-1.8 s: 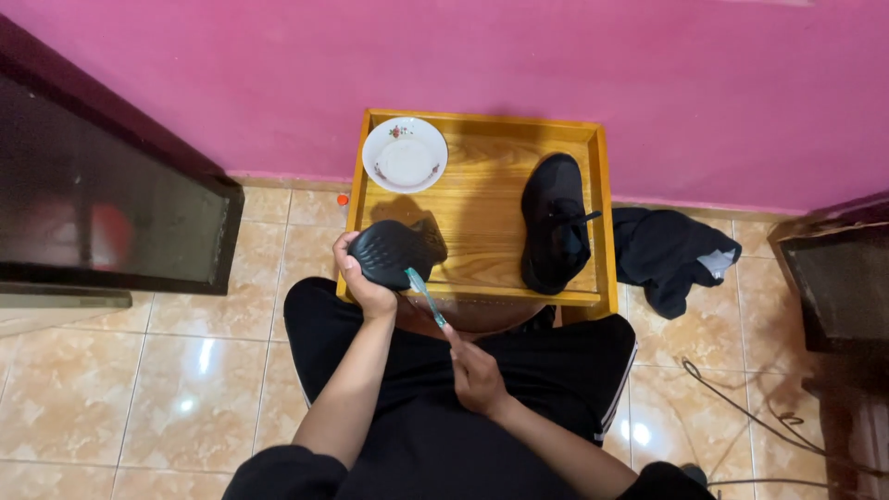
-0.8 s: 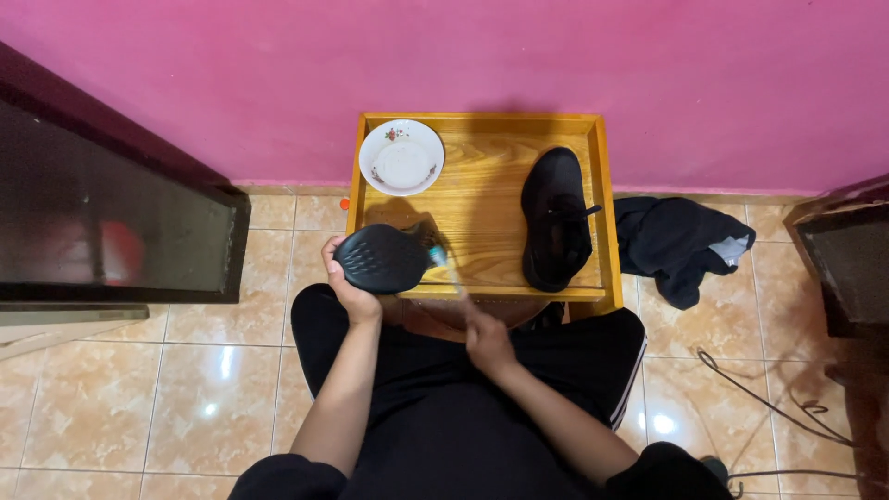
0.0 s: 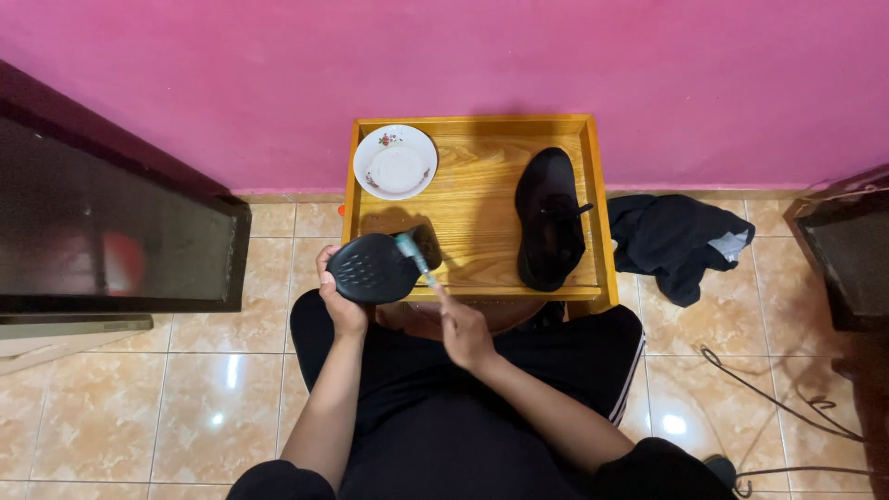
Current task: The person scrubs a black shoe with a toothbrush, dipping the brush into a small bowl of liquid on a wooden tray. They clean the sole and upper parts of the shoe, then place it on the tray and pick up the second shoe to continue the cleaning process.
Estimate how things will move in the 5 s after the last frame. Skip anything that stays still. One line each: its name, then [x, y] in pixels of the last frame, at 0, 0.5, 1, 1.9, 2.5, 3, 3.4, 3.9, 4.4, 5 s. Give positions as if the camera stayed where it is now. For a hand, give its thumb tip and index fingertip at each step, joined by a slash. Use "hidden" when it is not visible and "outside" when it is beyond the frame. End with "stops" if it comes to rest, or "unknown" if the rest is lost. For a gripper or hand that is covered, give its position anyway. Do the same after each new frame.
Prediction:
black lace-up shoe: [378, 267] [382, 265] [382, 265] [387, 262] [389, 261] [394, 260] [396, 255] stops
teal toothbrush: [425, 269] [438, 265] [404, 284] [453, 255] [442, 257] [430, 272] [442, 266] [420, 271] [455, 264] [431, 289]
left hand: [320, 272]/[333, 247] [326, 266]/[339, 244] [327, 268]/[338, 244] [335, 262]/[351, 234] [344, 259]/[358, 229] [356, 259]/[372, 229] [350, 251]/[371, 222] [377, 251]/[380, 225] [400, 268]/[393, 236] [365, 288]/[358, 258]
right hand: [447, 313]/[435, 286] [456, 307]/[445, 279] [432, 322]/[417, 303] [465, 302]/[455, 274] [459, 307]/[451, 274] [453, 313]/[443, 291] [457, 310]/[449, 291] [464, 310]/[454, 286] [462, 298]/[454, 280] [458, 331]/[446, 308]

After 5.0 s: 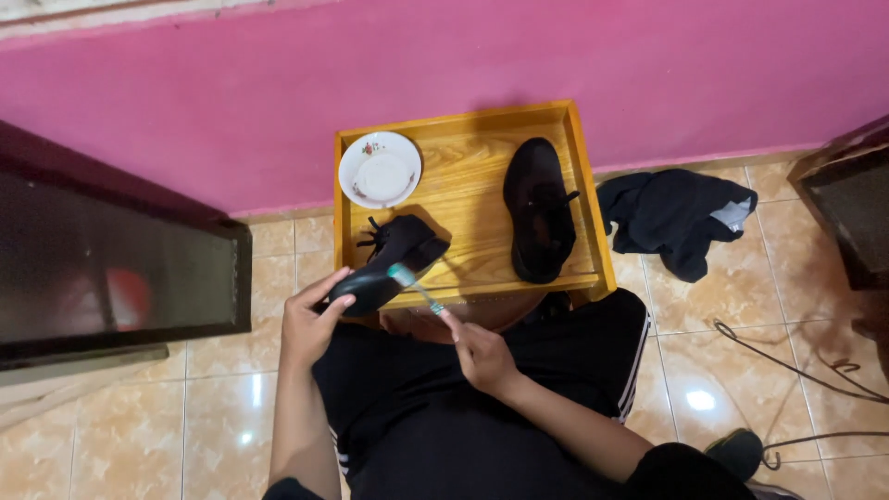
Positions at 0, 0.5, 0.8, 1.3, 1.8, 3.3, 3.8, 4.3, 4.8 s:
black lace-up shoe: [390, 265] [387, 269] [389, 268] [392, 264] [386, 263] [373, 270] stops
teal toothbrush: [425, 296] [463, 277] [469, 274] [439, 289] [472, 282] [447, 272] [446, 271] [462, 265] [452, 265]
left hand: [358, 300]/[349, 271] [340, 313]/[338, 288] [334, 312]/[338, 288] [344, 286]/[330, 290] [334, 282]/[319, 285] [315, 281]/[307, 289] stops
right hand: [455, 336]/[441, 314] [482, 319]/[471, 294] [484, 311]/[474, 299] [465, 321]/[449, 311] [492, 324]/[479, 292] [468, 310]/[456, 283] [467, 312]/[454, 286] [474, 302]/[464, 276] [467, 303]/[456, 277]

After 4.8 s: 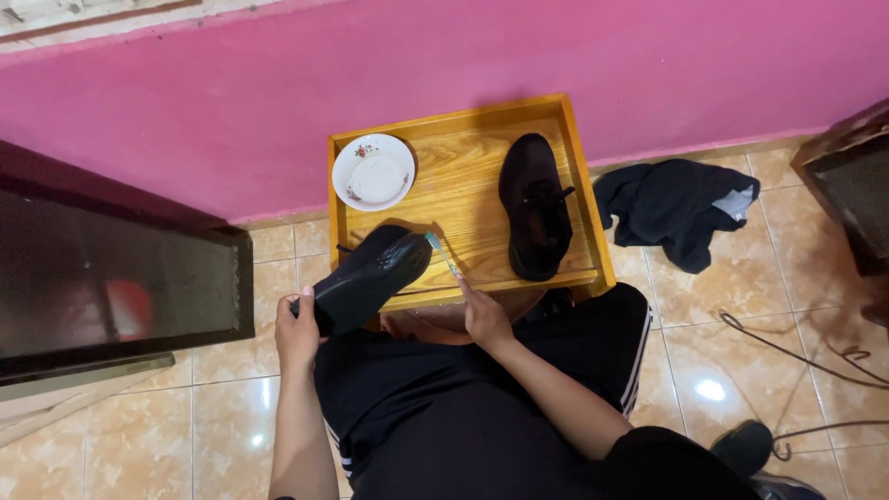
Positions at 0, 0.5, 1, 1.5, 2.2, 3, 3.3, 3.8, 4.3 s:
black lace-up shoe: [368, 278] [371, 280] [372, 281] [371, 278] [373, 278] [392, 283] [397, 295] [402, 253] [403, 248]
teal toothbrush: [450, 264] [458, 268] [449, 266] [453, 285] [453, 286] [524, 272] [534, 279] [552, 276] [551, 273]
left hand: [309, 286]/[306, 298] [309, 286]/[310, 299] [310, 288]/[311, 299] [307, 283]/[316, 296] [312, 275]/[315, 289] [363, 334]/[340, 282] [361, 359]/[352, 286] [353, 281]/[374, 230] [464, 238]/[431, 234]
right hand: [467, 302]/[454, 276] [470, 305]/[460, 276] [464, 306]/[452, 277] [471, 317]/[457, 293] [472, 317]/[458, 295] [533, 312]/[533, 285] [543, 318]/[543, 290] [561, 315]/[561, 289] [559, 312]/[559, 286]

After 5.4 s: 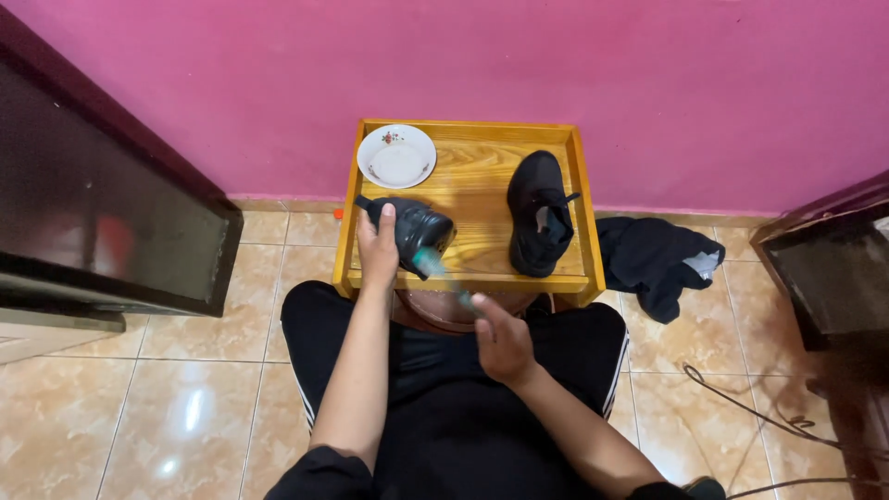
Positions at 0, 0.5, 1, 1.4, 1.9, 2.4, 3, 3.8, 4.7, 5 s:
black lace-up shoe: [410, 233] [418, 238] [406, 267] [377, 286] [374, 285] [378, 280] [391, 261] [390, 261] [390, 262] [398, 261]
teal toothbrush: [454, 286] [483, 259] [482, 235] [408, 191] [404, 177] [412, 181] [421, 177] [423, 183] [388, 315] [409, 291]
left hand: [388, 209]/[375, 193] [401, 215]/[390, 199] [388, 271]/[376, 257] [334, 308]/[330, 294] [329, 299]/[323, 283] [338, 284]/[325, 279] [361, 285]/[352, 275] [342, 285]/[328, 280] [341, 280]/[330, 270] [346, 283]/[338, 265]
right hand: [482, 319]/[469, 295] [493, 294]/[483, 288] [495, 266]/[490, 240] [420, 211]/[415, 193] [415, 192]/[414, 178] [433, 203]/[423, 187] [442, 202]/[430, 176] [440, 216]/[431, 192] [428, 333]/[399, 324] [445, 317]/[422, 298]

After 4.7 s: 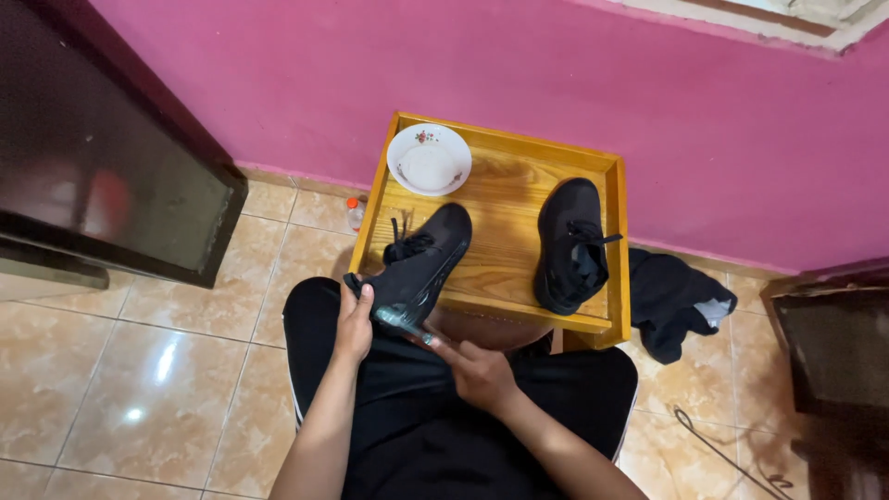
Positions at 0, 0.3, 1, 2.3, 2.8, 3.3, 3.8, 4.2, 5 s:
black lace-up shoe: [420, 269] [427, 269] [433, 270] [441, 277] stops
teal toothbrush: [417, 332] [442, 309] [434, 332] [447, 321] [441, 340] [466, 323] [465, 309] [434, 325] [457, 303]
left hand: [367, 284]/[354, 268] [371, 286]/[363, 265] [380, 272]/[373, 251] [401, 267]/[408, 262] [402, 267]/[407, 265] [399, 264]/[404, 261] [399, 278]/[404, 275] stops
right hand: [456, 356]/[428, 343] [476, 341]/[455, 319] [471, 361]/[450, 343] [480, 350]/[461, 330] [482, 363]/[458, 347] [502, 352]/[481, 331] [490, 344]/[477, 320] [466, 360]/[449, 339] [481, 344]/[469, 318]

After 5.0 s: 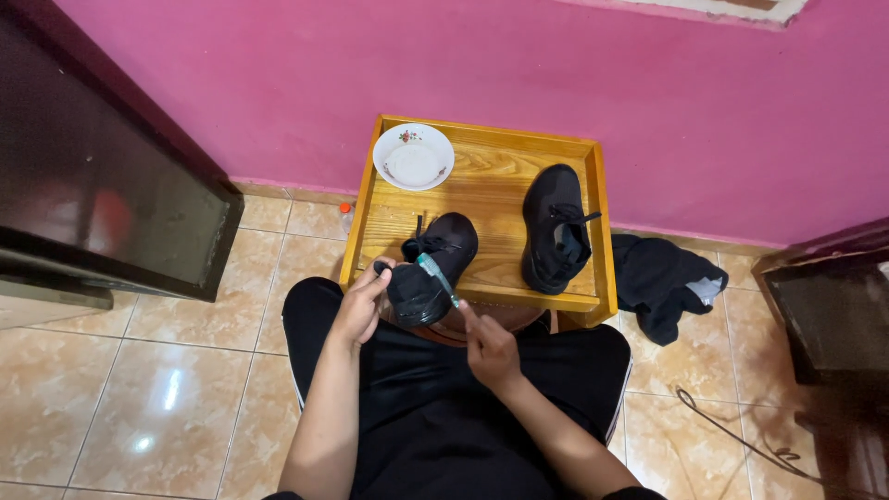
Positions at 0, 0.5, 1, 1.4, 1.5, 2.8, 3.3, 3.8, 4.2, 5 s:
black lace-up shoe: [429, 268] [432, 266] [430, 266] [420, 270] [421, 269] [417, 281] stops
teal toothbrush: [446, 286] [434, 299] [420, 311] [453, 283] [426, 307] [438, 294] [430, 317] [487, 276] [462, 288] [438, 208]
left hand: [386, 270]/[392, 267] [387, 267]/[395, 264] [382, 265]/[394, 263] [365, 268]/[380, 268] [365, 269]/[379, 275] [375, 280]/[380, 296] [371, 275]/[376, 290] [394, 300]/[382, 298] [393, 301]/[396, 291] [392, 300]/[385, 304]
right hand: [471, 324]/[457, 299] [465, 330]/[447, 309] [457, 336]/[433, 317] [476, 316]/[463, 293] [458, 336]/[440, 317] [468, 322]/[451, 308] [464, 336]/[459, 341] [502, 313]/[499, 287] [484, 322]/[475, 298] [447, 250]/[446, 210]

